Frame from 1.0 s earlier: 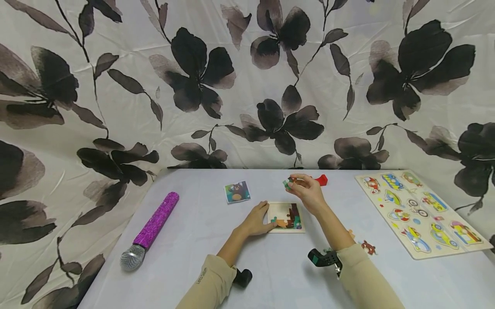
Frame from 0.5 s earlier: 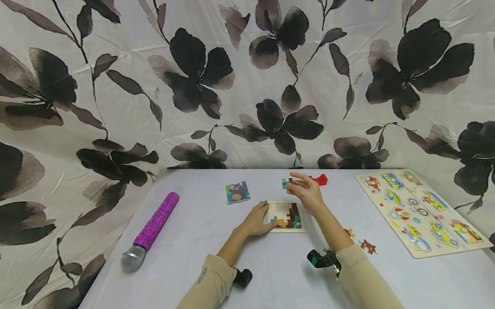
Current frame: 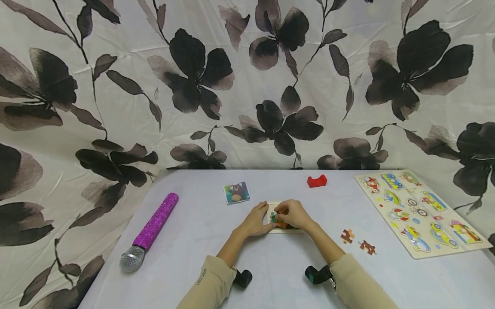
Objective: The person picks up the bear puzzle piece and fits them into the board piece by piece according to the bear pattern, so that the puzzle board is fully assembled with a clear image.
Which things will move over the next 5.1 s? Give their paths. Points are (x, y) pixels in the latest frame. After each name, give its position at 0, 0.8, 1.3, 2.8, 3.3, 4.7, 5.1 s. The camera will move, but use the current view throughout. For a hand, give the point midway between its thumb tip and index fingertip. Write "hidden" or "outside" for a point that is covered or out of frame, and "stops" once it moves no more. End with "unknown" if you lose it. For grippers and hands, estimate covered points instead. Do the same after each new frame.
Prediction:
brown and orange puzzle piece: (347, 235) (347, 235) (347, 235) (347, 235) (347, 235) (347, 238) (342, 223)
right hand: (269, 212) (265, 213) (265, 212) (265, 214) (271, 220) (341, 237) (336, 227)

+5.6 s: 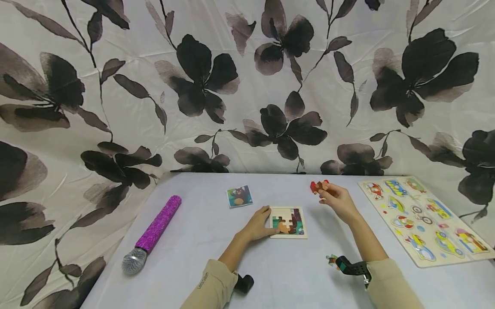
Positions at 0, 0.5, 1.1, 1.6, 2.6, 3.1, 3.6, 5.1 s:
brown and orange puzzle piece: (320, 186) (316, 183) (295, 210) (287, 217) (285, 220) stops
left hand: (267, 218) (267, 218) (268, 217) (268, 218) (267, 218) (267, 218) (272, 225) (274, 227)
right hand: (310, 190) (302, 182) (283, 208) (275, 220) (273, 220) (274, 221) stops

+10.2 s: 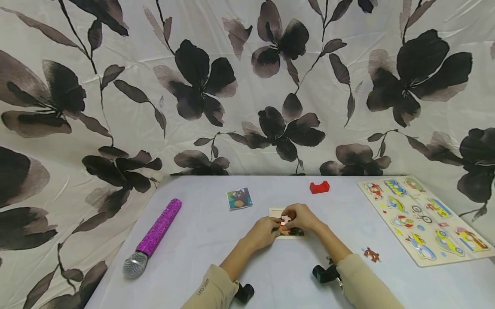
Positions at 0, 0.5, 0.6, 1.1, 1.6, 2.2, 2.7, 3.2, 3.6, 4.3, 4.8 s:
brown and orange puzzle piece: (286, 220) (287, 219) (288, 218) (322, 218) stops
reddish-brown puzzle piece: (371, 255) (371, 255) (371, 255) (371, 254) (370, 254) (342, 213) (305, 184) (292, 196) (285, 213) stops
right hand: (275, 221) (276, 219) (276, 218) (314, 213) (358, 247) (332, 207) (300, 181) (282, 191) (277, 209) (278, 214) (278, 214)

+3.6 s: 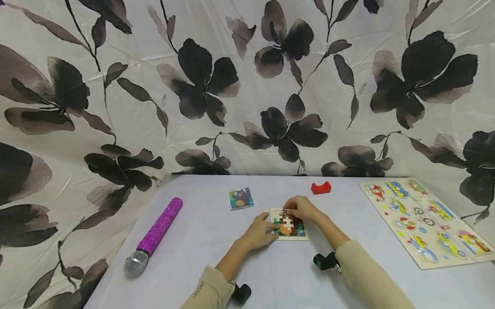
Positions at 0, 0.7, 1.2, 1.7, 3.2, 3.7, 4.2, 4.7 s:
green corner puzzle piece: (334, 262) (334, 262) (334, 262) (334, 262) (336, 264) (331, 238) (311, 191) (303, 192)
right hand: (278, 210) (280, 214) (280, 214) (280, 214) (325, 252) (319, 241) (303, 187) (292, 187)

